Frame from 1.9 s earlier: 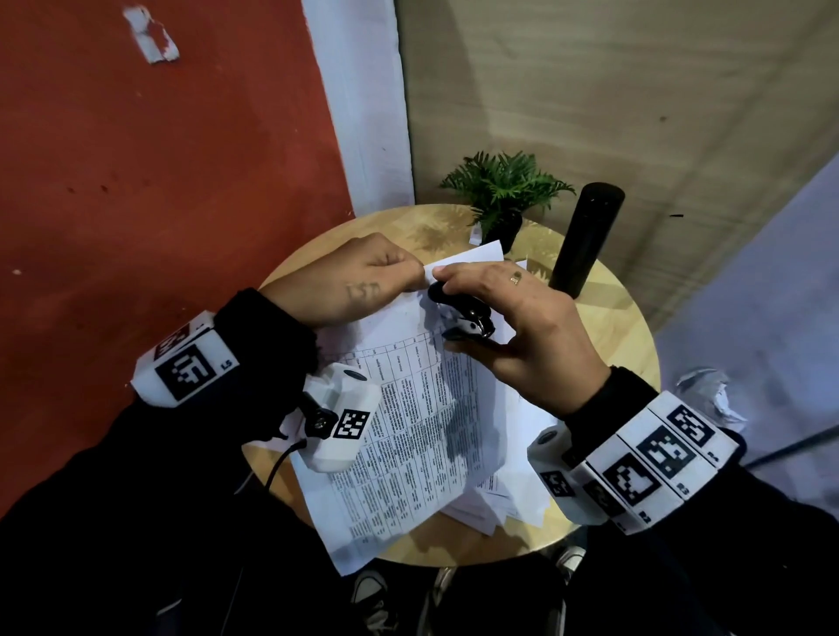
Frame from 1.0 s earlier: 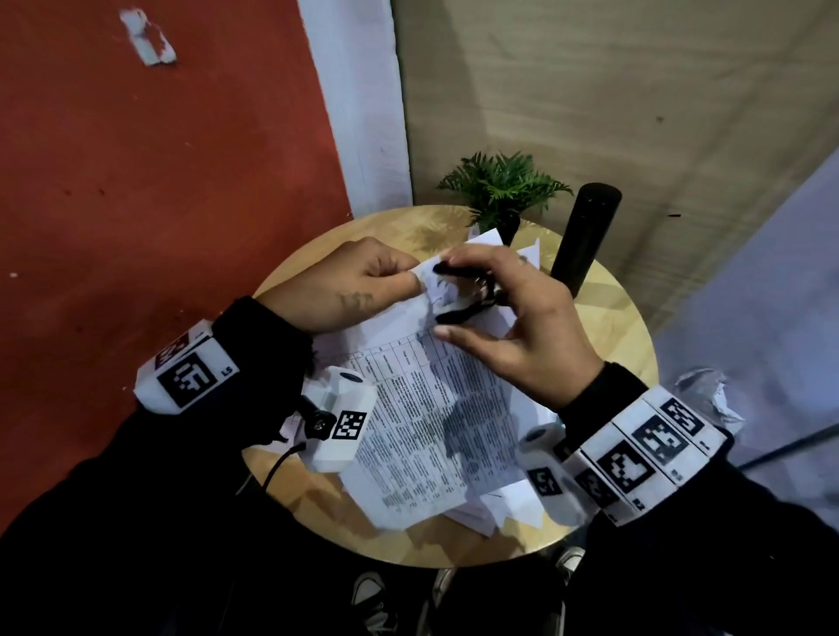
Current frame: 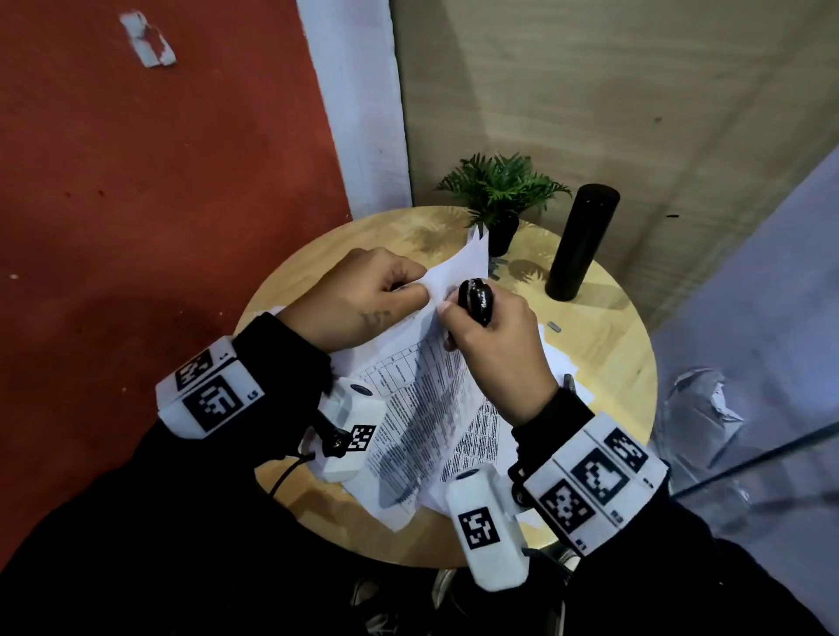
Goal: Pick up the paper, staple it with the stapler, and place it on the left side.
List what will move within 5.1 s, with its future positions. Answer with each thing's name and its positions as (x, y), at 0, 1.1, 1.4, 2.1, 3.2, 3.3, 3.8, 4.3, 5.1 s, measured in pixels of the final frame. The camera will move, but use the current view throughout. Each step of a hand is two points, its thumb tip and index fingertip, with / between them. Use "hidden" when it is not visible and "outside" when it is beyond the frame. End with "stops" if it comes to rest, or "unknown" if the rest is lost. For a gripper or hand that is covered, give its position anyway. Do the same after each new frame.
black staple remover: (476, 300) (487, 351) (523, 314) (503, 259) (478, 448) (474, 454) (471, 453) (516, 408) (533, 267)
printed sheets with a long table: (409, 391) (424, 332) (405, 327) (371, 268) (291, 359) stops
printed sheets with a half-page table: (478, 439) (478, 439) (478, 439) (478, 439) (478, 439) (478, 439) (459, 340) (433, 278) (422, 276)
left hand: (428, 289)/(392, 306) (435, 267)/(395, 290) (431, 278)/(385, 289) (311, 259)/(313, 238) (409, 380)/(390, 363) (422, 390)/(392, 368) (410, 390)/(389, 387) (389, 331)/(376, 334) (378, 316)/(356, 314)
right hand: (441, 300)/(439, 309) (475, 347)/(475, 342) (472, 318)/(511, 281) (467, 252)/(484, 256) (476, 444)/(474, 435) (474, 447)/(478, 429) (475, 453)/(482, 422) (510, 407)/(517, 413) (509, 260)/(522, 259)

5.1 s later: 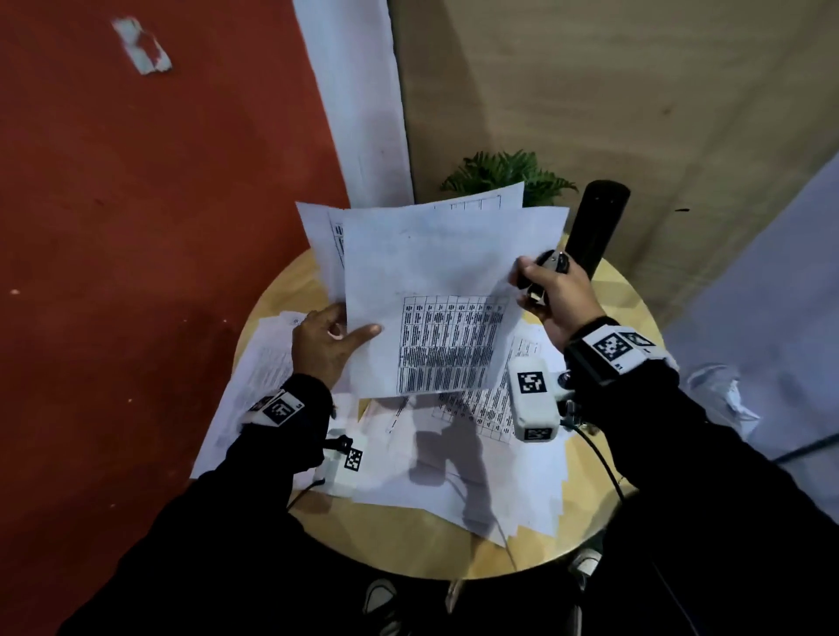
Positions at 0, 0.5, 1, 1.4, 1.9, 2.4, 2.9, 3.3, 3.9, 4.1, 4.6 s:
black staple remover: (544, 270) (576, 240) (607, 266) (617, 250) (557, 233) (455, 257) (446, 267) (444, 270) (441, 271) (451, 267) (527, 265)
printed sheets with a half-page table: (435, 295) (434, 250) (445, 281) (453, 298) (424, 344) (413, 364) (427, 378) (420, 377) (421, 386) (433, 379) (450, 365)
left hand: (384, 324)/(362, 322) (343, 258)/(329, 231) (388, 223)/(352, 224) (378, 224)/(373, 235) (398, 236)/(388, 251) (401, 220)/(400, 274) (422, 211)/(386, 283) (420, 217)/(370, 287) (409, 222)/(409, 283) (411, 219)/(412, 295) (433, 222)/(421, 301)
right hand: (518, 263)/(532, 262) (540, 227)/(558, 235) (563, 254)/(584, 258) (588, 213)/(612, 201) (493, 267)/(532, 205) (409, 294)/(409, 192) (414, 302)/(402, 214) (416, 301)/(397, 218) (406, 290)/(411, 239) (414, 302)/(416, 218) (445, 262)/(471, 287)

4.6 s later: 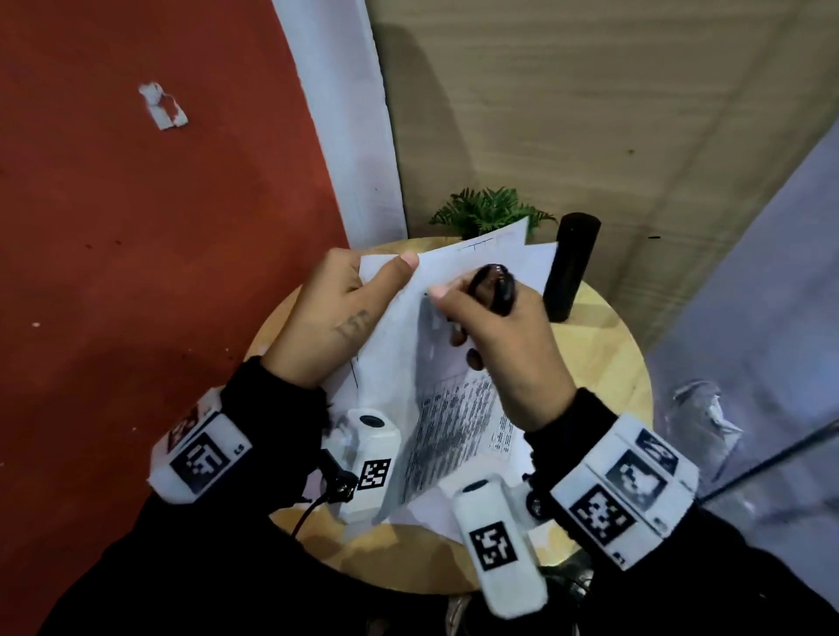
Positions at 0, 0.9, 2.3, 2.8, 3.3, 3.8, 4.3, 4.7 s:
black staple remover: (493, 288) (477, 277) (508, 248) (464, 298) (462, 299) (459, 301) (456, 284) (483, 282)
printed sheets with a half-page table: (433, 374) (417, 370) (413, 370) (435, 401) (452, 431) (446, 441) (451, 432) (440, 414)
left hand: (415, 255)/(406, 319) (435, 279)/(452, 277) (417, 305)/(397, 307) (422, 288)/(389, 320) (420, 268)/(384, 318) (430, 265)/(452, 304) (420, 261)/(447, 281) (429, 259)/(438, 304)
right hand: (427, 287)/(448, 307) (419, 287)/(429, 295) (443, 243)/(471, 242) (428, 336)/(427, 254) (431, 338)/(433, 254) (429, 338)/(423, 259) (418, 316)/(423, 257) (429, 290)/(458, 294)

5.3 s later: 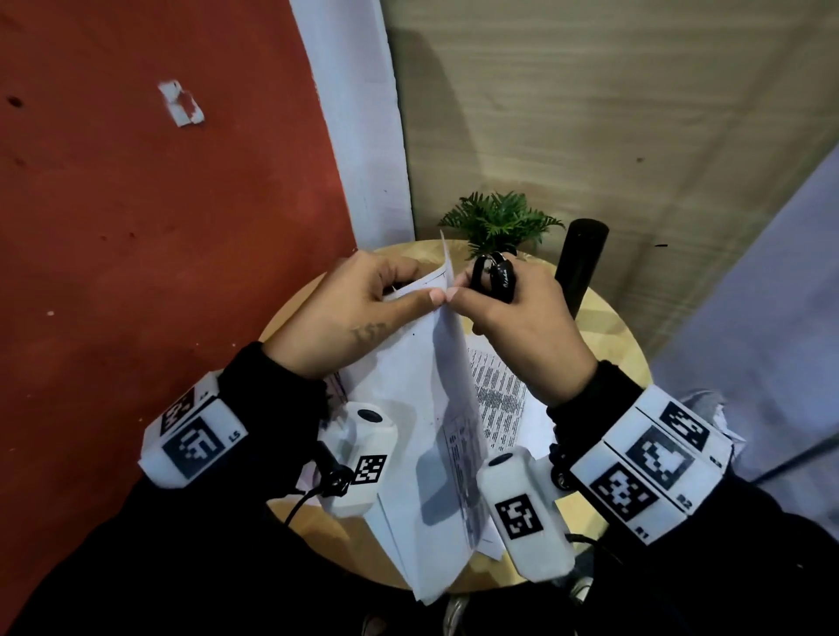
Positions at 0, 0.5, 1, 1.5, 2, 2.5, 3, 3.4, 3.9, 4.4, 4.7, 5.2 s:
black staple remover: (494, 277) (496, 274) (489, 276) (459, 320) (484, 339) (527, 305) (534, 265) (488, 324) (474, 479) (472, 486) (475, 491) (514, 429)
printed sheets with a half-page table: (419, 413) (444, 395) (450, 394) (462, 426) (429, 319) (432, 326) (409, 284) (322, 343) (279, 425) (287, 420) stops
printed sheets with a dense table: (498, 400) (498, 400) (498, 400) (498, 400) (498, 400) (498, 400) (498, 400) (498, 400) (498, 400) (498, 400) (476, 374) (483, 337)
left hand: (451, 289)/(429, 313) (456, 294)/(456, 266) (448, 281)/(450, 285) (446, 288)/(456, 297) (427, 262)/(415, 264) (405, 265)/(405, 263) (331, 237)/(277, 188) (293, 309)/(276, 308) (253, 397)/(239, 388) (412, 398)/(395, 387) (443, 420)/(409, 405) (409, 389)/(404, 385)
right hand: (438, 287)/(451, 294) (446, 299)/(456, 311) (434, 288)/(442, 296) (459, 313)/(452, 295) (481, 338)/(484, 346) (486, 311)/(515, 261) (498, 268)/(507, 266) (461, 327)/(460, 317) (475, 482)/(476, 486) (477, 490)/(473, 474) (474, 485)/(482, 460) (503, 432)/(505, 423)

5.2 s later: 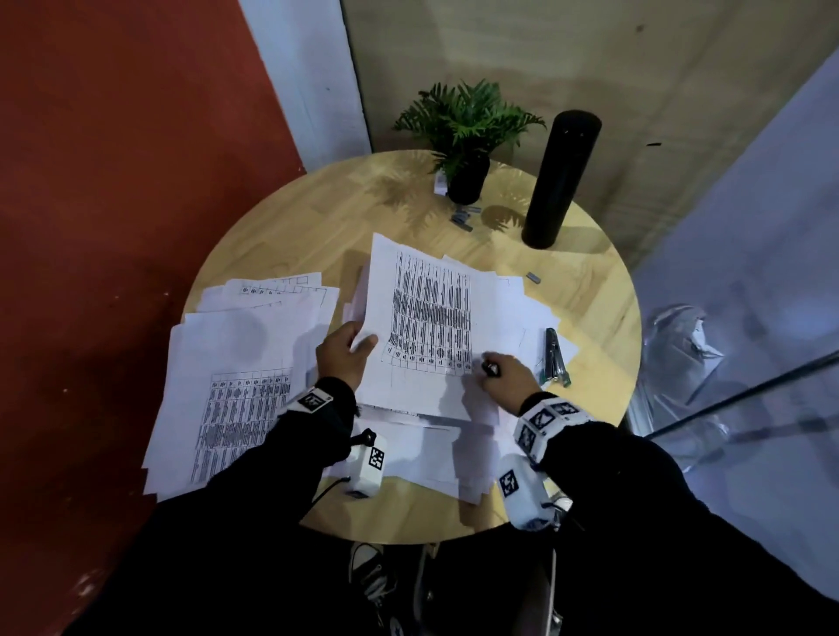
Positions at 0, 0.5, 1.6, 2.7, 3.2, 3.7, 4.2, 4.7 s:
black staple remover: (492, 368) (508, 303) (556, 180) (647, 157) (735, 132) (422, 272) (388, 245) (388, 259)
printed sheets with a dense table: (429, 330) (422, 295) (368, 246) (410, 304) (379, 359) (335, 395) (326, 441) (349, 484)
left hand: (372, 335)/(366, 329) (362, 346)/(363, 338) (271, 182)/(271, 183) (343, 194)/(322, 178) (345, 227)/(345, 228) (346, 220)/(347, 209) (348, 194)/(366, 191) (362, 193)/(376, 192)
right hand: (480, 373)/(481, 363) (490, 291)/(492, 293) (509, 164)/(532, 164) (555, 148)/(595, 149) (689, 51)/(670, 90) (362, 315)/(367, 235) (368, 284)/(363, 190) (364, 301)/(351, 209)

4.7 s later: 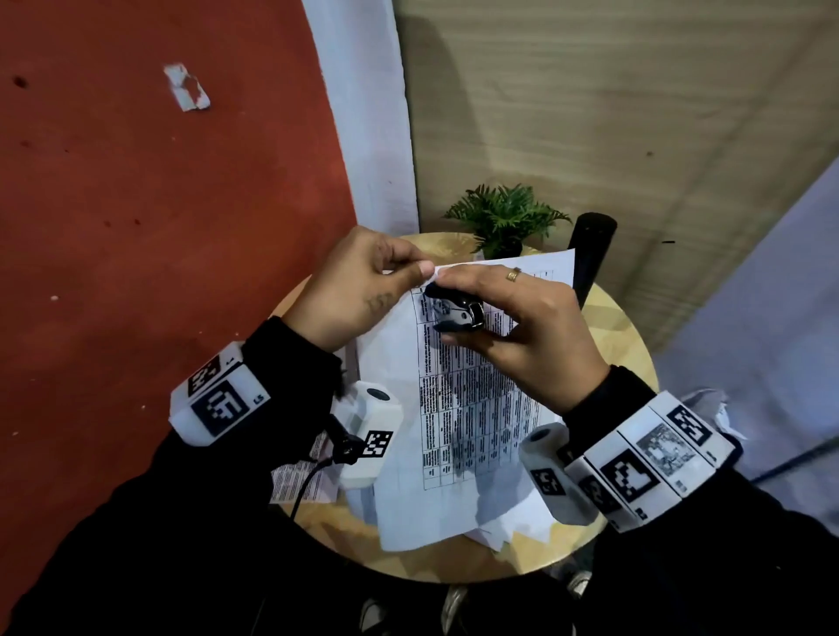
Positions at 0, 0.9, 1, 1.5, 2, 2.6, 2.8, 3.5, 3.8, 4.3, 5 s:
black staple remover: (455, 307) (466, 305) (470, 303) (470, 309) (461, 338) (512, 297) (490, 293) (471, 309) (487, 308) (467, 301) (460, 304)
printed sheets with a dense table: (452, 400) (436, 405) (439, 405) (436, 392) (450, 406) (422, 355) (428, 333) (431, 358) (419, 386) (437, 396) (428, 415)
left hand: (442, 264)/(448, 264) (438, 308)/(441, 287) (445, 312)/(443, 289) (447, 299)/(452, 297) (448, 294)/(447, 311) (426, 296)/(436, 288) (423, 292)/(428, 287) (451, 294)/(443, 283) (449, 301)/(441, 304) (448, 301)/(414, 310) (454, 312)/(427, 310)
right hand: (436, 333)/(434, 273) (442, 321)/(448, 282) (443, 324)/(449, 287) (457, 316)/(450, 280) (454, 314)/(433, 298) (490, 318)/(501, 279) (466, 319)/(470, 272) (447, 342)/(448, 294) (461, 339)/(464, 292) (448, 329)/(441, 271) (446, 329)/(435, 276)

